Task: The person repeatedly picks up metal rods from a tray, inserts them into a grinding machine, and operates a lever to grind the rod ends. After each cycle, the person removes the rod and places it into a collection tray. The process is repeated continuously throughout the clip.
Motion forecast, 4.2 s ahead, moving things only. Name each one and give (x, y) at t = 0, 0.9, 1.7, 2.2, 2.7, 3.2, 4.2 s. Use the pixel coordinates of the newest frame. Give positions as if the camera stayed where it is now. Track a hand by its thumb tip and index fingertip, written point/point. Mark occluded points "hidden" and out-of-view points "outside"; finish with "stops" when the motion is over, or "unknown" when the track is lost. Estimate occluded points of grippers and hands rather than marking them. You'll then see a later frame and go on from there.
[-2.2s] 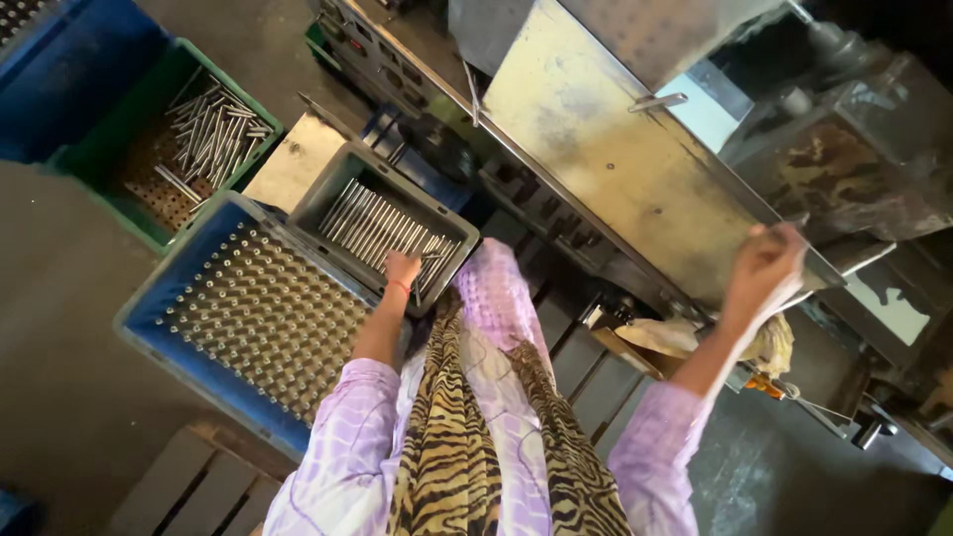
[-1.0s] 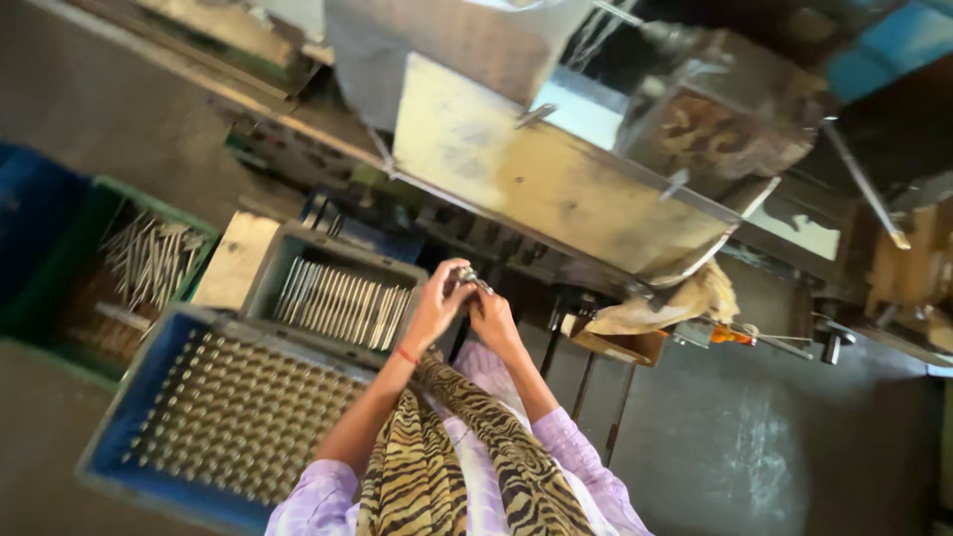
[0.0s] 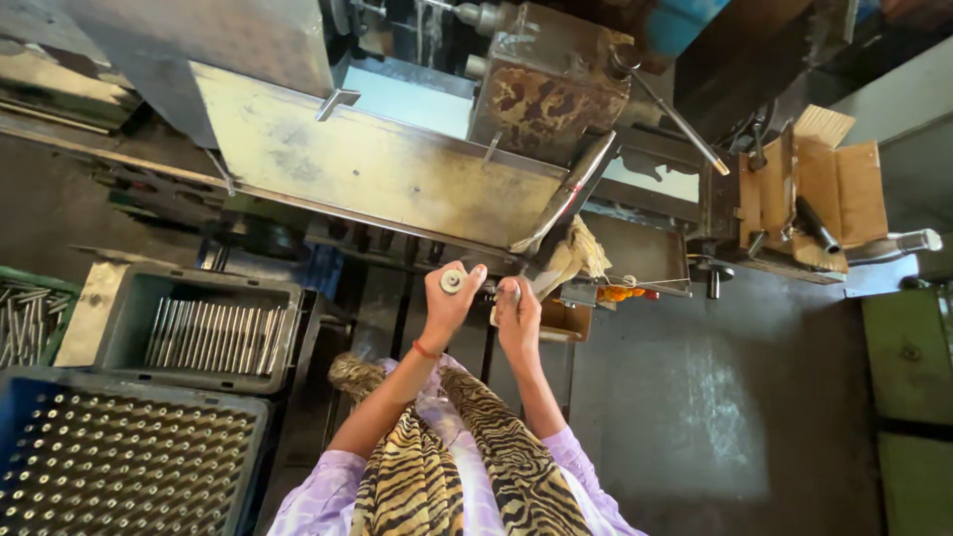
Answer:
small T-handle key: (506, 293) (371, 264) (399, 312) (396, 303) (413, 275) (431, 295) (459, 279)
steel ring clamp with screw: (453, 280) (305, 248) (348, 304) (347, 293) (361, 255) (385, 292) (404, 252)
short steel rod: (451, 280) (264, 340) hidden hidden hidden hidden hidden
short steel rod: hidden hidden hidden hidden (359, 266) (382, 295) (399, 257)
left hand: (482, 267)/(464, 292) (286, 318)/(280, 319) (250, 424)/(240, 423) (236, 417)/(231, 420) (370, 267)/(374, 241) (399, 315)/(407, 291) (440, 262)/(431, 252)
right hand: (511, 282)/(498, 291) (360, 256)/(360, 252) (388, 311)/(392, 304) (381, 302)/(382, 293) (404, 269)/(403, 262) (443, 277)/(431, 298) (456, 280)/(462, 272)

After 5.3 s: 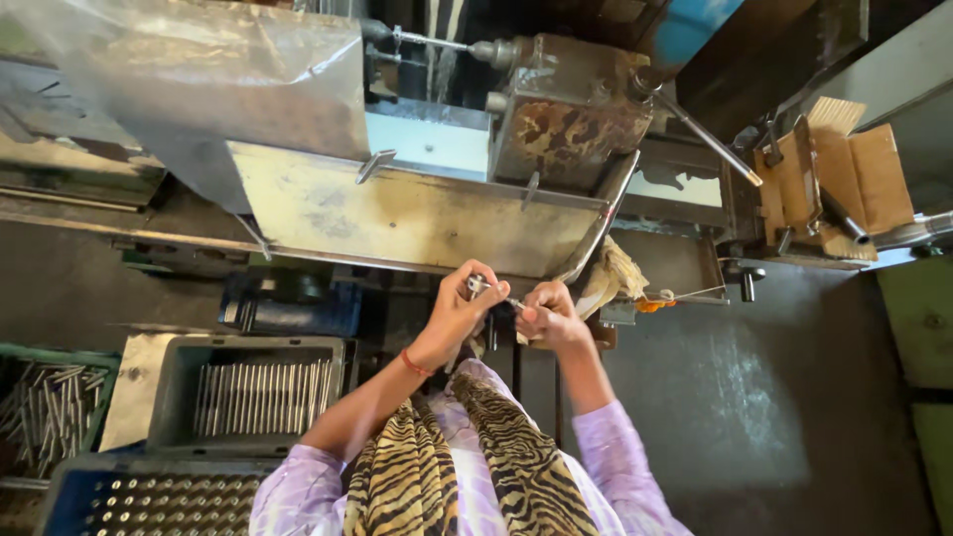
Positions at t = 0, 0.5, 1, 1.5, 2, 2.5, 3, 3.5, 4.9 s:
steel lever with brass tip: (709, 140) (709, 140) (692, 156) (697, 143) (709, 145) stops
small T-handle key: (524, 307) hidden hidden hidden hidden hidden hidden hidden (429, 317)
steel ring clamp with screw: (476, 284) (484, 88) (418, 61) (392, 49) (397, 40) (399, 34) (399, 34) (399, 34) hidden
steel ring clamp with screw: (398, 36) (398, 36) (398, 36) (399, 37) (384, 54) (434, 99) (362, 245) (375, 289) (363, 335)
short steel rod: (472, 290) (487, 131) (437, 85) (425, 49) (432, 47) (433, 41) (433, 41) (433, 41) hidden
short steel rod: (433, 42) (433, 42) (433, 42) (424, 55) (421, 60) (481, 122) (390, 275) (432, 330) (358, 342)
left hand: (505, 285)/(494, 287) (502, 72)/(492, 76) (430, 34)/(414, 35) (420, 29)/(396, 29) (411, 24)/(392, 32) (461, 117)/(462, 89) (363, 237)/(373, 256) (379, 316)/(414, 330) (340, 307)/(339, 296)
right hand: (533, 314)/(542, 325) (678, 135)/(685, 150) (732, 165)/(730, 187) (741, 157)/(737, 179) (765, 181)/(746, 201) (619, 322)/(615, 323) (575, 183)/(580, 187) (529, 179)/(550, 178) (423, 321)/(430, 318)

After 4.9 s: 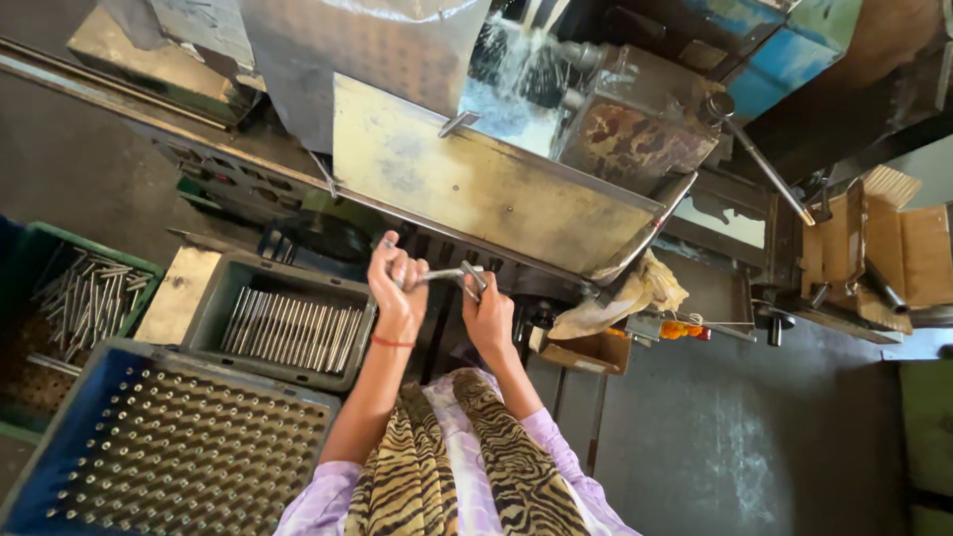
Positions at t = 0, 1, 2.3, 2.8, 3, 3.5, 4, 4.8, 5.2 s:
small T-handle key: (472, 277) (612, 174) (425, 318) (355, 301) (377, 300) (505, 296) (518, 343) (476, 327) (492, 329)
steel ring clamp with screw: (410, 278) (448, 259) (384, 334) (299, 310) (328, 300) (469, 275) (485, 323) (435, 312) (449, 307)
short steel rod: (405, 281) (444, 261) (384, 336) (299, 311) (327, 305) (348, 350) hidden hidden hidden
short steel rod: hidden hidden hidden hidden hidden hidden hidden (360, 364) (445, 323)
left hand: (394, 247)/(395, 238) (463, 267)/(440, 259) (410, 316)/(382, 335) (313, 292)/(322, 311) (348, 293)/(347, 299) (349, 356)/(354, 352) (316, 428)/(315, 421) (349, 327)/(373, 311) (459, 314)/(456, 294)
right hand: (467, 278)/(473, 279) (604, 165)/(622, 162) (425, 308)/(420, 321) (338, 305)/(341, 295) (359, 294)/(358, 287) (502, 290)/(501, 287) (509, 338)/(510, 332) (464, 325)/(463, 318) (486, 324)/(481, 314)

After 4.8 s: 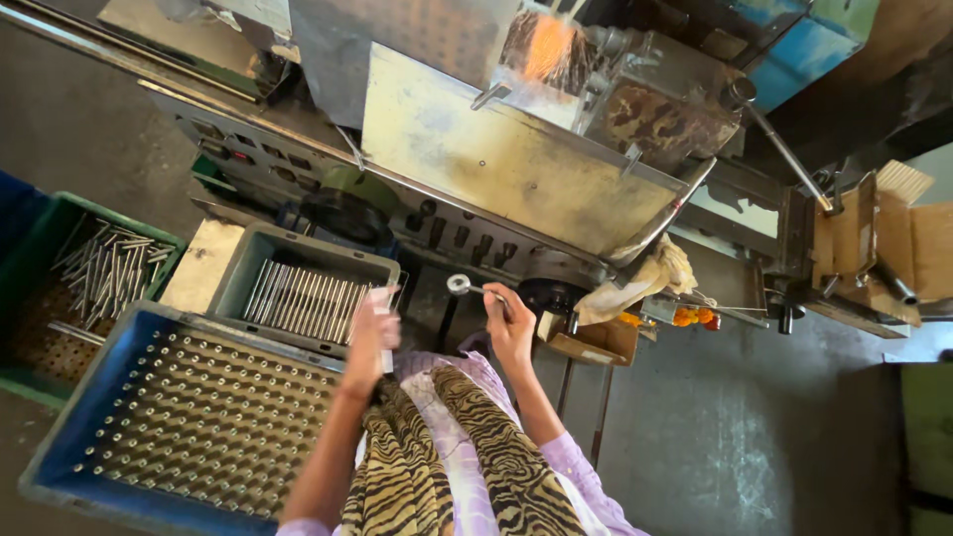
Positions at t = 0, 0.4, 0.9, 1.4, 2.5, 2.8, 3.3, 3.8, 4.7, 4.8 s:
small T-handle key: (499, 299) (516, 299) (523, 299) (531, 316) (557, 322) (551, 322) (594, 251) hidden hidden hidden
steel ring clamp with screw: hidden hidden hidden hidden hidden hidden hidden outside (539, 14) (532, 16)
steel ring clamp with screw: (459, 283) (475, 276) (476, 278) (491, 289) (512, 286) (507, 294) (520, 219) (542, 38) (540, 24) (535, 23)
short steel rod: hidden hidden hidden hidden hidden hidden hidden (557, 9) (553, 44) (548, 41)
short steel rod: (384, 331) (470, 292) (468, 287) (486, 296) (510, 296) (503, 304) (499, 255) (558, 65) (568, 40) (565, 33)
left hand: (376, 294)/(398, 280) (484, 283)/(481, 265) (493, 290)/(491, 279) (514, 303)/(506, 289) (533, 302)/(530, 289) (528, 303)/(523, 296) (537, 221)/(534, 218) (572, 12)/(557, 15) outside (560, 11)/(547, 11)
right hand: (487, 297)/(486, 290) (511, 293)/(505, 285) (525, 293)/(511, 308) (525, 316)/(529, 310) (564, 336)/(567, 339) (556, 328)/(556, 337) (574, 242)/(578, 244) (811, 159)/(819, 178) (814, 180)/(805, 209) (815, 180)/(805, 209)

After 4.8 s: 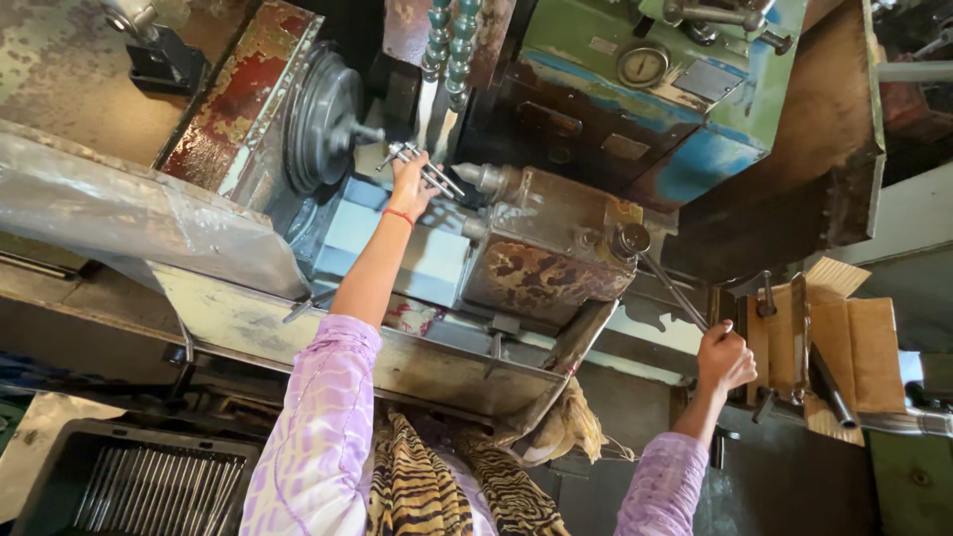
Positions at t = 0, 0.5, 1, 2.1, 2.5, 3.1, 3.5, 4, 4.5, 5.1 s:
steel lever with brass tip: (682, 298) (680, 298) (682, 302) (681, 304) (689, 321) stops
small T-handle key: hidden hidden hidden hidden hidden (533, 334) (377, 409) (325, 477) (360, 497) outside
steel ring clamp with screw: (398, 152) (370, 152) (366, 152) (365, 156) (362, 157) (328, 370) (291, 426) (260, 484) (277, 529) outside
steel ring clamp with screw: (410, 150) (384, 144) (381, 140) (382, 144) (377, 148) (368, 157) (368, 157) hidden hidden hidden
short steel rod: (423, 173) (404, 163) (403, 161) (404, 163) (402, 200) (367, 375) (289, 429) (260, 475) (274, 534) (361, 479)
short steel rod: (435, 171) (416, 158) (414, 156) (418, 157) (419, 157) (419, 157) (419, 157) hidden hidden hidden
left hand: (430, 143)/(418, 141) (413, 137)/(386, 127) (411, 137)/(386, 130) (414, 137)/(384, 131) (383, 155)/(386, 186) (329, 344)/(328, 324) (271, 381)/(265, 389) (278, 464)/(264, 461) (256, 481)/(252, 494) (315, 440)/(307, 466)
right hand: (729, 315)/(723, 341) (729, 317)/(722, 338) (726, 319)/(720, 334) (723, 322)/(723, 342) (579, 469)/(589, 460) (523, 337)/(541, 340) (371, 406)/(370, 397) (304, 465)/(316, 479) (347, 486)/(359, 496) outside/(397, 529)

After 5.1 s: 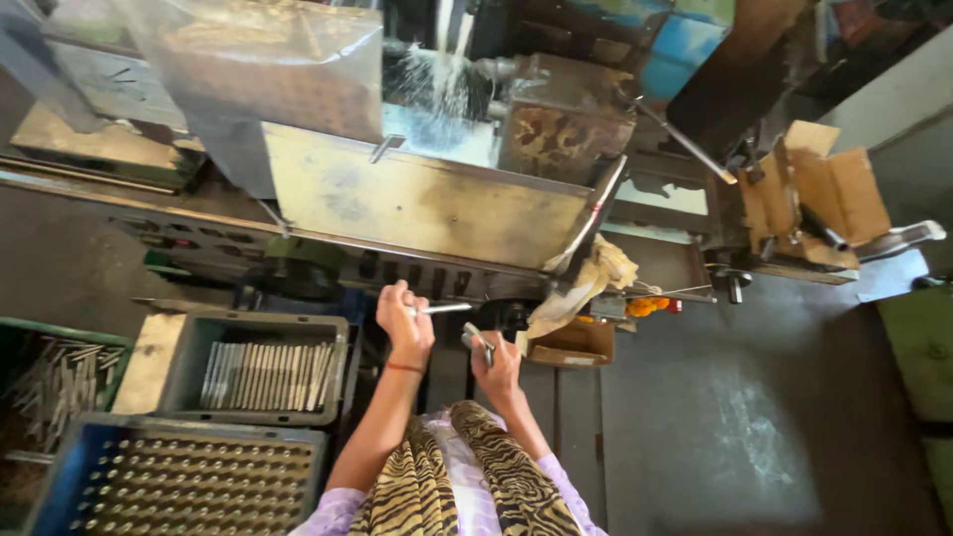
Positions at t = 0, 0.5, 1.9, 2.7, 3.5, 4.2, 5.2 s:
small T-handle key: (485, 348) (489, 330) (521, 248) (493, 258) (478, 291) (487, 293) (498, 300)
steel ring clamp with screw: (471, 333) (472, 322) (496, 240) (440, 244) (438, 277) (449, 279) (449, 283)
short steel rod: (441, 310) (453, 315) (459, 244) (434, 283) (423, 319) (445, 286) (445, 294)
left hand: (400, 281)/(396, 302) (459, 308)/(454, 304) (411, 216)/(409, 214) (438, 238)/(447, 241) (456, 281)/(452, 280) (472, 283)/(462, 273) (468, 288)/(461, 280)
right hand: (474, 333)/(478, 333) (475, 321)/(476, 332) (522, 229)/(517, 240) (489, 256)/(485, 261) (474, 293)/(479, 282) (486, 295)/(487, 284) (496, 310)/(503, 316)

